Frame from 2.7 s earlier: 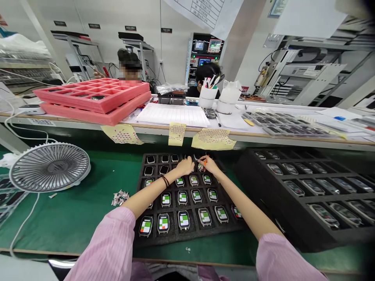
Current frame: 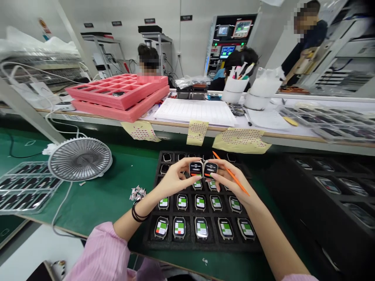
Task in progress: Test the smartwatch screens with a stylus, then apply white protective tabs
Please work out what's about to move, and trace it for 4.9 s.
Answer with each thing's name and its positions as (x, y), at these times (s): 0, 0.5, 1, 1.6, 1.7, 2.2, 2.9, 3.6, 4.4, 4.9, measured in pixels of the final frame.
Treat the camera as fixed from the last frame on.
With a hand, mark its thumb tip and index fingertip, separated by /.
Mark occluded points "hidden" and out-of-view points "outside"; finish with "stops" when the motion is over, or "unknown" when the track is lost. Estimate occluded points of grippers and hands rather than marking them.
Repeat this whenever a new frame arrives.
left hand: (201, 178)/(201, 160) (202, 180)/(202, 160) (199, 172)/(202, 162) (198, 169)/(201, 162) (200, 173)/(201, 160) (198, 167)/(202, 166) (201, 172)/(202, 163) (200, 171)/(201, 162) (202, 174)/(201, 160) (198, 166)/(199, 166)
right hand: (212, 174)/(208, 163) (211, 176)/(208, 163) (211, 173)/(208, 165) (211, 170)/(207, 164) (210, 172)/(207, 162) (214, 167)/(210, 164) (214, 166)/(209, 163) (215, 166)/(211, 163) (211, 174)/(210, 161) (212, 166)/(212, 166)

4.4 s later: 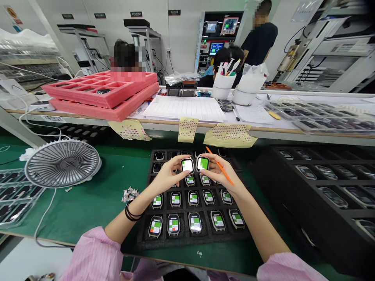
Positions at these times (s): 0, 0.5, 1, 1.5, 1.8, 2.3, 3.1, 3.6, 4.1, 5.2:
orange stylus: (220, 165) (221, 166) (218, 166) (219, 165) (221, 165) (221, 165) (210, 173) (216, 167) (215, 169) (245, 186)
silver square smartwatch: (187, 165) (184, 169) (183, 166) (184, 165) (185, 165) (184, 164) (190, 171) (193, 173) (196, 175) (189, 173)
silver square smartwatch: (202, 164) (207, 167) (201, 165) (202, 164) (203, 164) (203, 164) (196, 171) (202, 171) (203, 174) (196, 172)
left hand: (192, 171)/(191, 157) (188, 163)/(190, 163) (189, 168)/(188, 160) (188, 165)/(189, 159) (191, 171)/(190, 157) (190, 169)/(189, 156) (190, 173)/(197, 162) unknown
right hand: (200, 171)/(200, 158) (202, 163)/(202, 162) (199, 172)/(198, 159) (201, 166)/(199, 158) (202, 165)/(200, 158) (203, 164)/(201, 157) (195, 170)/(192, 157) (206, 179)/(194, 163) (204, 190)/(195, 166) (236, 169)/(219, 182)

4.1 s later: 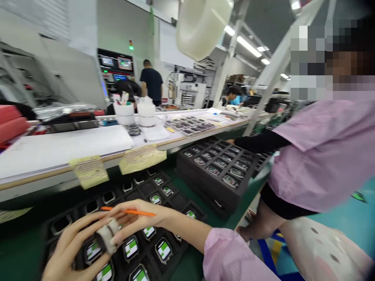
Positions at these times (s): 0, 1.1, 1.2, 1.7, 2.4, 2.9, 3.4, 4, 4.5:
orange stylus: (130, 212) (150, 221) (148, 219) (148, 225) (145, 223) (145, 225) (133, 219) (135, 213) (144, 198)
silver square smartwatch: (105, 239) (103, 236) (104, 236) (106, 238) (107, 236) (110, 239) (107, 234) (108, 230) (95, 221)
silver square smartwatch: (115, 231) (121, 222) (122, 222) (122, 223) (123, 222) (127, 223) (119, 220) (122, 220) (127, 203)
left hand: (105, 244)/(110, 222) (103, 252)/(100, 223) (103, 251)/(101, 223) (106, 250)/(104, 222) (109, 247)/(106, 221) (109, 249)/(108, 222) (104, 245)/(104, 219) (111, 245)/(102, 219) (103, 232)/(94, 215)
right hand: (116, 256)/(105, 224) (139, 207)/(126, 234) (138, 207)/(123, 236) (137, 209)/(118, 238) (132, 209)/(115, 241) (130, 212)/(116, 246) (102, 241)/(121, 223) (106, 228)/(123, 216) (121, 207)/(133, 201)

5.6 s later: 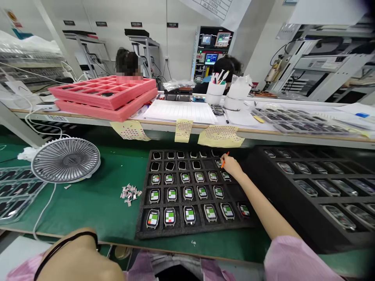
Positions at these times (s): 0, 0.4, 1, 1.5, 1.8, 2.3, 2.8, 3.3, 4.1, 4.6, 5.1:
orange stylus: (225, 160) (226, 161) (221, 161) (218, 160) (209, 160) (209, 161) (209, 162) (209, 161) (210, 161) (210, 162) (214, 160)
silver square smartwatch: (155, 179) (155, 179) (157, 179) (164, 172) (177, 158) (182, 158) (182, 160) stops
silver square smartwatch: (220, 164) (219, 164) (219, 163) (206, 161) (192, 156) stops
right hand: (221, 160)/(220, 160) (220, 159)/(220, 158) (217, 159)/(217, 160) (208, 157)/(206, 157) (195, 160)/(193, 152) (194, 161)/(193, 151) (194, 163)/(193, 154) (195, 161)/(195, 156) (196, 160)/(193, 154) (195, 160)/(194, 156) (200, 155)/(196, 154)

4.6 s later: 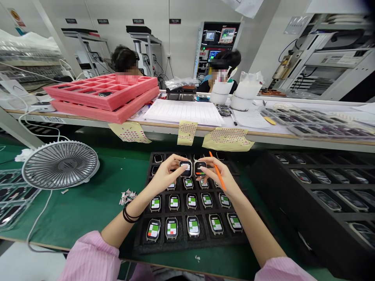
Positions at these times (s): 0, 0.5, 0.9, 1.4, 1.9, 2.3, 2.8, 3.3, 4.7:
right hand: (201, 168)/(199, 162) (207, 163)/(202, 161) (203, 167)/(200, 160) (200, 170)/(198, 160) (203, 164)/(200, 163) (200, 167)/(197, 162) (200, 168)/(199, 161) (200, 167)/(199, 161) (199, 171)/(200, 162)

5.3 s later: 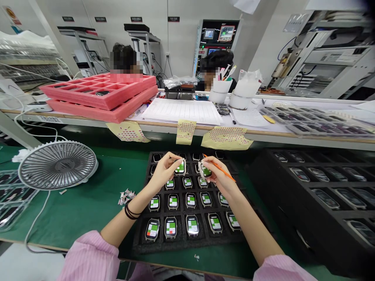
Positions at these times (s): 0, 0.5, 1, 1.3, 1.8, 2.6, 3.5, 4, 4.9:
orange stylus: (219, 167) (217, 167) (217, 168) (218, 168) (218, 168) (215, 173) (213, 180) (212, 177) (247, 189)
silver square smartwatch: (180, 166) (183, 162) (182, 163) (181, 163) (182, 163) (190, 172) (191, 182) stops
silver square smartwatch: (205, 169) (200, 165) (200, 166) (204, 168) (202, 166) (198, 172) (199, 181) (198, 180) (198, 178)
left hand: (185, 159)/(179, 163) (187, 166)/(185, 156) (187, 166)/(183, 157) (187, 165)/(183, 158) (187, 166)/(183, 158) (188, 178)/(194, 165) (196, 188)/(199, 173) (196, 187)/(199, 172) (195, 185)/(198, 169)
right hand: (202, 163)/(203, 164) (201, 167)/(199, 158) (201, 164)/(199, 160) (201, 163)/(202, 162) (199, 166)/(201, 161) (199, 168)/(194, 162) (196, 185)/(192, 171) (198, 176)/(194, 163) (238, 173)/(213, 184)

